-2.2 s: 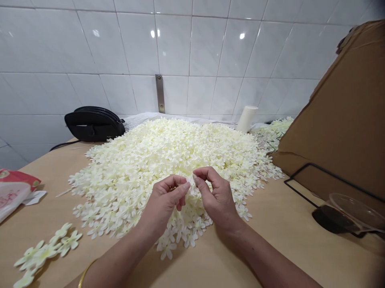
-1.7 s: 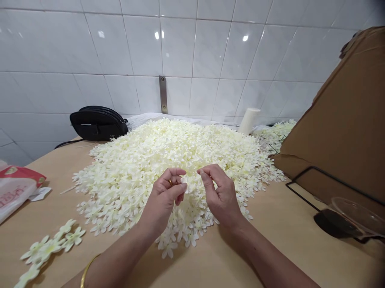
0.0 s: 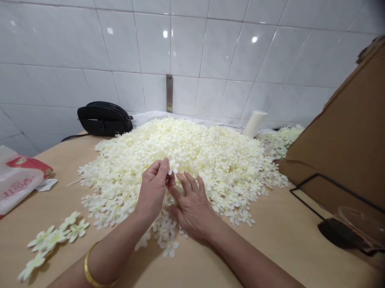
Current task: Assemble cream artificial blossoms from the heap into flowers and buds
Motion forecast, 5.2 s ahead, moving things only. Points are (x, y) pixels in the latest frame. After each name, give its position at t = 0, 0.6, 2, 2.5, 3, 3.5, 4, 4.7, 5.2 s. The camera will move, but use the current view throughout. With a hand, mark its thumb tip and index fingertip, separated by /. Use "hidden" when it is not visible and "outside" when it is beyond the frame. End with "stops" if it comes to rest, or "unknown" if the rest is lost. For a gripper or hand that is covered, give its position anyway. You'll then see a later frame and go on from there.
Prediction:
small stack of cream fabric blossoms: (173, 167) (117, 221) (187, 183) (190, 181) (189, 181) (187, 177) (187, 178) (181, 175) (185, 178)
left hand: (171, 160)/(169, 175) (117, 211)/(113, 236) (186, 170)/(187, 185) (196, 184)/(191, 183) (194, 184)/(187, 185) (189, 179)/(183, 183) (187, 180)/(180, 177) (185, 177)/(177, 181) (186, 178)/(179, 188)
right hand: (170, 206)/(167, 182) (162, 235)/(160, 199) (186, 179)/(190, 179) (193, 174)/(195, 179) (193, 174)/(191, 180) (198, 173)/(195, 179) (200, 171)/(198, 177) (207, 166)/(204, 170) (201, 169)/(198, 176)

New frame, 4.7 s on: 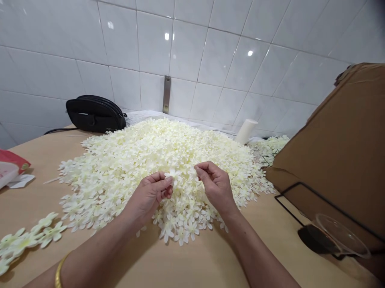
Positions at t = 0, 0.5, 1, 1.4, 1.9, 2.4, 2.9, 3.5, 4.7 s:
small stack of cream fabric blossoms: (172, 177) (176, 180) (179, 186) (179, 187) (172, 192) (179, 185) (180, 186) (172, 187) (182, 189)
left hand: (176, 180)/(168, 183) (177, 180)/(169, 190) (184, 190)/(182, 190) (181, 183)/(176, 191) (176, 187)/(174, 184) (183, 186)/(174, 193) (182, 185)/(172, 192) (183, 186)/(172, 192) (182, 182)/(178, 198)
right hand: (199, 169)/(195, 173) (193, 172)/(189, 179) (184, 180)/(188, 189) (188, 180)/(188, 189) (198, 171)/(198, 184) (192, 174)/(186, 180) (188, 178)/(189, 186) (193, 176)/(194, 183) (188, 182)/(190, 193)

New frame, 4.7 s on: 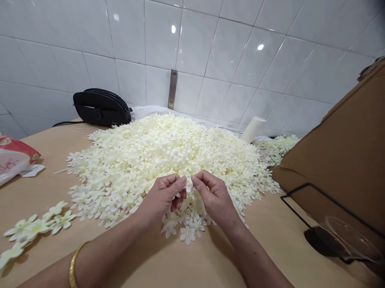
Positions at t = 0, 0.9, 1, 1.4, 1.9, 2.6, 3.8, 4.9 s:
small stack of cream fabric blossoms: (188, 184) (188, 180) (183, 180) (181, 180) (180, 179) (173, 174) (184, 180) (183, 178)
left hand: (189, 177)/(184, 193) (189, 179)/(181, 187) (186, 177)/(179, 186) (185, 176)/(180, 187) (183, 173)/(185, 183) (187, 176)/(176, 169) (186, 176)/(178, 193) (185, 182)/(183, 179)
right hand: (194, 178)/(196, 189) (197, 175)/(198, 183) (203, 173)/(201, 180) (205, 172)/(199, 175) (205, 173)/(203, 180) (209, 174)/(203, 171) (188, 182)/(184, 184) (197, 178)/(191, 178)

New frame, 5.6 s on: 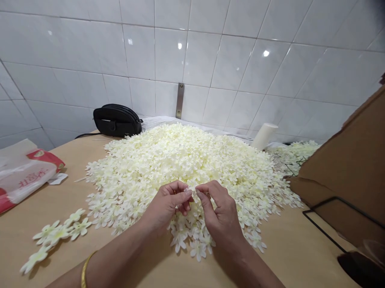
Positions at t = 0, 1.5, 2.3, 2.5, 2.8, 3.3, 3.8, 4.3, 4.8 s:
small stack of cream fabric blossoms: hidden hidden hidden hidden hidden hidden hidden (132, 216) (200, 195)
left hand: (194, 192)/(189, 194) (195, 193)/(191, 199) (193, 192)/(189, 192) (194, 193)/(190, 195) (192, 188)/(190, 195) (193, 193)/(188, 196) (188, 192)/(186, 199) (140, 214)/(139, 215) (201, 193)/(203, 201)
right hand: (202, 193)/(195, 197) (200, 193)/(196, 197) (211, 185)/(205, 189) (201, 192)/(197, 196) (204, 192)/(202, 200) (210, 188)/(204, 188) (209, 190)/(208, 179) (202, 199)/(198, 189) (201, 195)/(200, 186)

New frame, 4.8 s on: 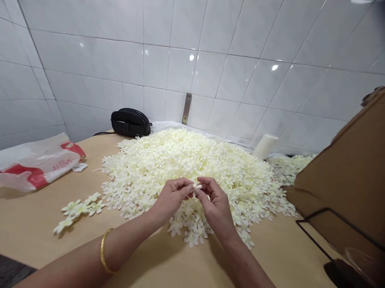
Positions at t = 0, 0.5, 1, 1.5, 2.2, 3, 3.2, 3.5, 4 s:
small stack of cream fabric blossoms: (196, 188) (190, 189) (190, 191) (192, 192) (191, 189) (188, 190) (187, 192) (182, 195) (188, 189)
left hand: (197, 186)/(198, 194) (192, 184)/(185, 196) (194, 192)/(190, 194) (195, 193)/(193, 193) (193, 190)/(187, 195) (190, 181)/(188, 194) (192, 182)/(188, 193) (190, 188)/(189, 188) (193, 188)/(188, 195)
right hand: (197, 188)/(197, 181) (194, 185)/(188, 185) (196, 187)/(195, 192) (198, 189)/(196, 191) (197, 187)/(193, 186) (193, 188)/(191, 194) (201, 183)/(202, 192) (203, 184)/(201, 187) (199, 185)/(193, 186)

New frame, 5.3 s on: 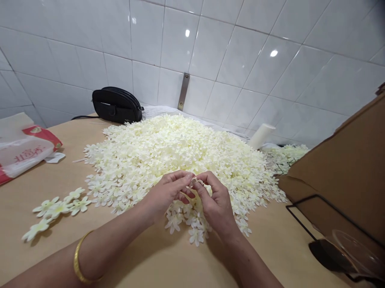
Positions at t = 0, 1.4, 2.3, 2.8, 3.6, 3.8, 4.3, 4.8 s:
left hand: (195, 176)/(197, 181) (193, 182)/(189, 184) (195, 184)/(190, 189) (197, 184)/(191, 186) (191, 181)/(186, 185) (188, 178)/(184, 183) (178, 172)/(174, 175) (180, 167)/(177, 174)
right hand: (198, 182)/(194, 186) (198, 179)/(194, 187) (196, 179)/(195, 192) (202, 175)/(200, 192) (211, 171)/(208, 188) (218, 169)/(214, 184) (212, 172)/(212, 190) (210, 173)/(210, 191)

